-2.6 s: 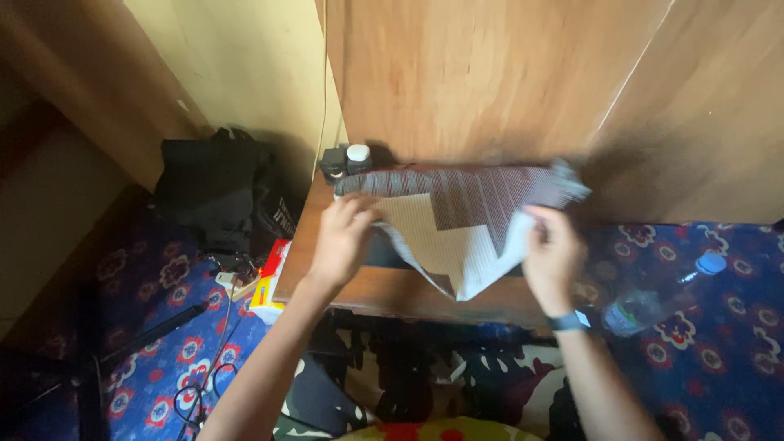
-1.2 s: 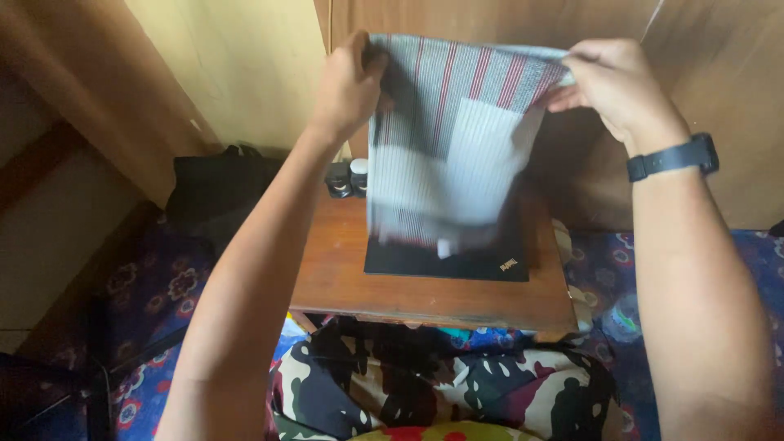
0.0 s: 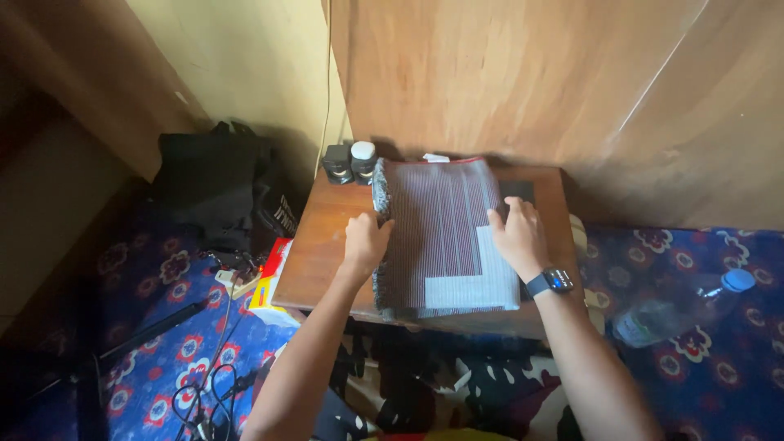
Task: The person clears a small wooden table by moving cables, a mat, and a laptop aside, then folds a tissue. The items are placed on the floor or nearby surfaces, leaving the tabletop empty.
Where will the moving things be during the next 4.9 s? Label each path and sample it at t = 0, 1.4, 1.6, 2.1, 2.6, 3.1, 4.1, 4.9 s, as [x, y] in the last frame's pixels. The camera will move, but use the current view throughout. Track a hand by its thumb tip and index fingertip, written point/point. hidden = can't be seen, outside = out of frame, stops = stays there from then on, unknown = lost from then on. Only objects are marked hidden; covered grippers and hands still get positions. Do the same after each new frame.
striped woven mat with fringe: [443, 235] [459, 217] [451, 233] [397, 241] [184, 396] outside outside outside
left hand: [393, 222]/[377, 225] [401, 207]/[371, 146] [407, 221]/[387, 193] [352, 244]/[344, 228] outside outside [212, 378]/[207, 395] [349, 226]/[327, 207]
right hand: [492, 210]/[507, 199] [524, 210]/[556, 160] [496, 223]/[517, 197] [442, 239]/[454, 207] [246, 360]/[234, 332] outside [233, 354]/[241, 358] [495, 235]/[514, 214]

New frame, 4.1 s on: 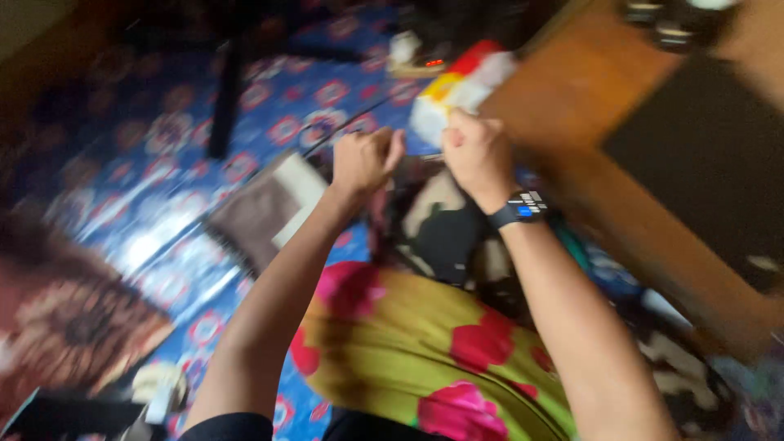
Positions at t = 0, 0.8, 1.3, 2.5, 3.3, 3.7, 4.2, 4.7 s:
black laptop: [704, 172] [704, 172] [661, 141] [701, 137] [762, 145] [631, 256] [648, 245] [677, 160]
left hand: [402, 136]/[386, 149] [662, 57]/[662, 9] [692, 54]/[669, 25] [723, 47]/[721, 19] outside [667, 166]/[690, 170] [663, 144]/[689, 133] [721, 101]/[694, 89]
right hand: [451, 125]/[460, 135] outside outside outside outside outside outside outside

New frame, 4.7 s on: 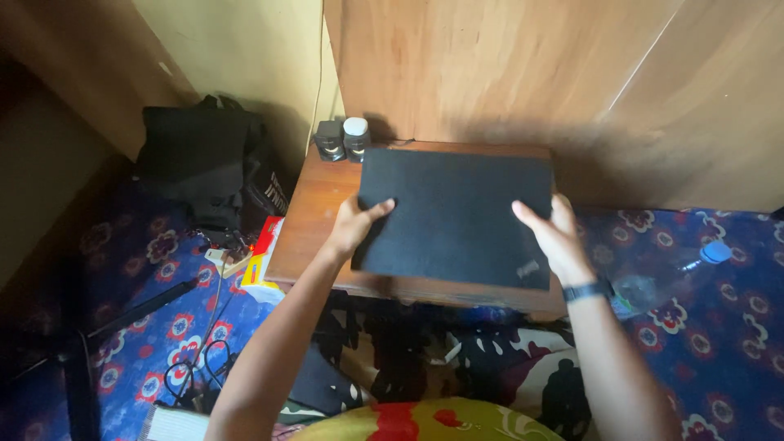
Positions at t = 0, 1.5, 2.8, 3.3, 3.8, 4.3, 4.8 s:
black laptop: [453, 218] [452, 205] [544, 199] outside outside outside outside
left hand: [390, 203]/[384, 199] [398, 192]/[397, 189] [453, 168]/[451, 146] [716, 249]/[710, 234] [732, 366]/[724, 343] outside/[783, 368] [770, 382]/[767, 363]
right hand: [514, 204]/[520, 194] [519, 188]/[518, 185] [655, 179]/[685, 160] outside outside outside outside

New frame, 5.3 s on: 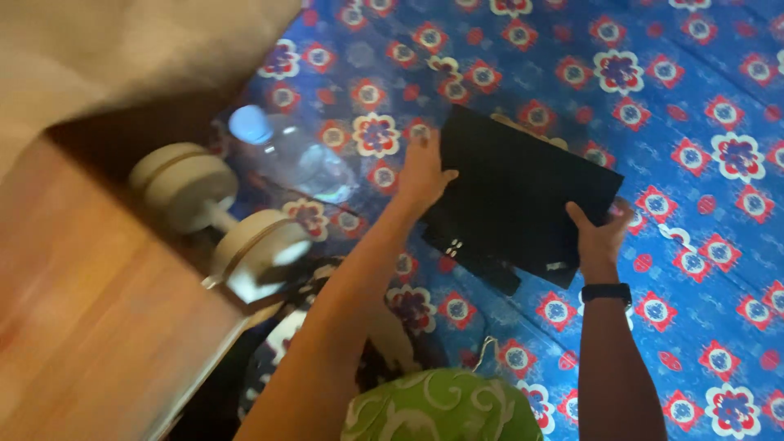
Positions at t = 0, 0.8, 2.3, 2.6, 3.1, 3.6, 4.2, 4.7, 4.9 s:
black laptop: [521, 196] [409, 182] stops
left hand: [454, 171]/[438, 133] outside outside outside outside outside outside outside outside
right hand: [571, 206]/[614, 196] [59, 317]/[82, 307] outside outside outside outside outside outside outside

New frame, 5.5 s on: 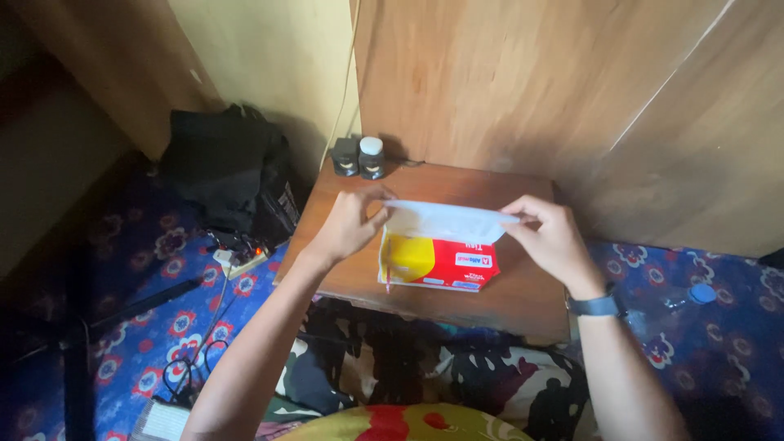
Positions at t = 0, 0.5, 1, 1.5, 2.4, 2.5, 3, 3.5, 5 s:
white tissues: [446, 222] [452, 183] [446, 318] [415, 304] [400, 309] [407, 302] [423, 278] [424, 266] [571, 227]
left hand: [392, 209]/[389, 203] [390, 158]/[390, 152] [398, 288]/[392, 289] [397, 286]/[398, 274] [398, 273]/[404, 262] [401, 272]/[405, 258] [405, 239]/[404, 238] [400, 231]/[406, 222] [407, 276]/[394, 202]
right hand: [502, 221]/[502, 217] [530, 177]/[534, 172] [496, 302]/[489, 296] [429, 273]/[446, 246] [454, 229]/[453, 222] [458, 220]/[457, 216] [453, 230]/[456, 228] [447, 252]/[463, 238] [596, 208]/[606, 208]

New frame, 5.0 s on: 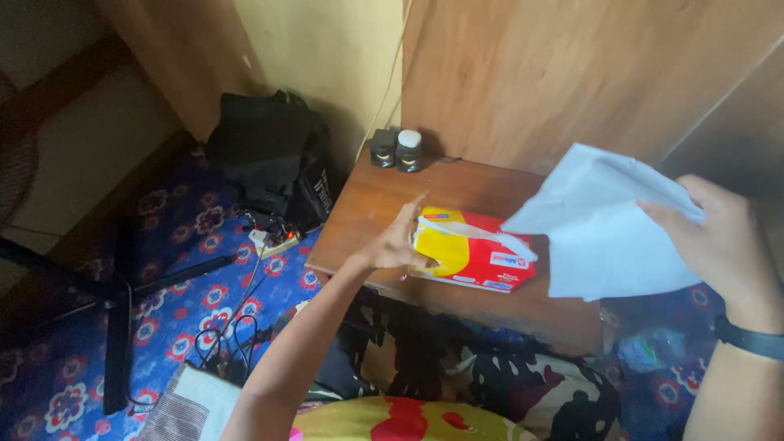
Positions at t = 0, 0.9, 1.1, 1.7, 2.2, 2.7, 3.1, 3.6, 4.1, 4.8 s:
red and yellow tissue pack: [473, 251] [230, 231] [216, 281] [245, 290] [245, 274] stops
white tissues: [612, 227] [499, 236] [349, 237] [222, 257] [222, 284] [348, 260] [410, 251] [443, 243] [453, 244] [438, 235]
left hand: [434, 265]/[427, 189] [240, 267]/[184, 256] [231, 311]/[176, 304] [260, 316]/[214, 297] [234, 292]/[184, 272] [321, 225]/[322, 207] [376, 212]/[394, 196] [414, 219]/[419, 207] [431, 217]/[429, 202] [419, 203]/[420, 195]
right hand: [644, 207]/[655, 209] [518, 228]/[524, 226] [359, 241]/[356, 229] [221, 274]/[211, 266] [226, 278]/[210, 268] [348, 209]/[352, 187] [446, 222]/[449, 223] [463, 207]/[467, 207] [462, 195]/[463, 202] [461, 215]/[467, 211]

